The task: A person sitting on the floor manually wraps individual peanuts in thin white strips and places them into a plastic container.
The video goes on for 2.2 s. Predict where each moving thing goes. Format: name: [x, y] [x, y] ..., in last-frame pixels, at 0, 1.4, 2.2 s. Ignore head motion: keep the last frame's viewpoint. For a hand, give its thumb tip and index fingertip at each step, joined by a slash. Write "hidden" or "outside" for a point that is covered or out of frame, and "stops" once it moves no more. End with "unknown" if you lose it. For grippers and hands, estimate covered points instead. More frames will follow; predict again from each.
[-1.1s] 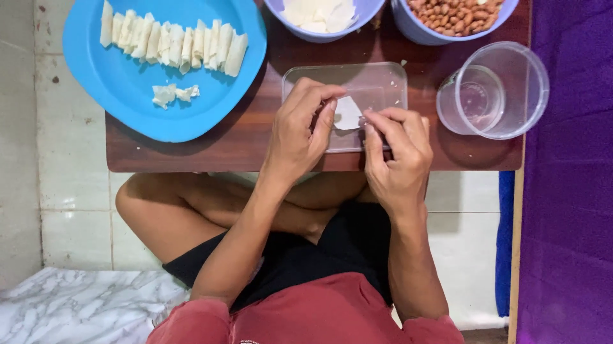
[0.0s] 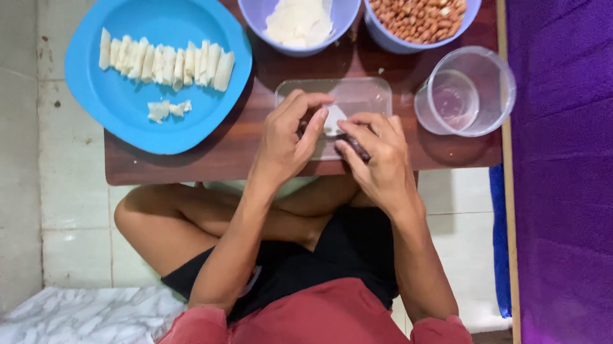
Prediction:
left hand: [326, 110]/[335, 101] [329, 136]/[328, 132] [332, 135]/[330, 130]
right hand: [337, 141]/[335, 126] [341, 127]/[336, 123] [338, 130]/[334, 122]

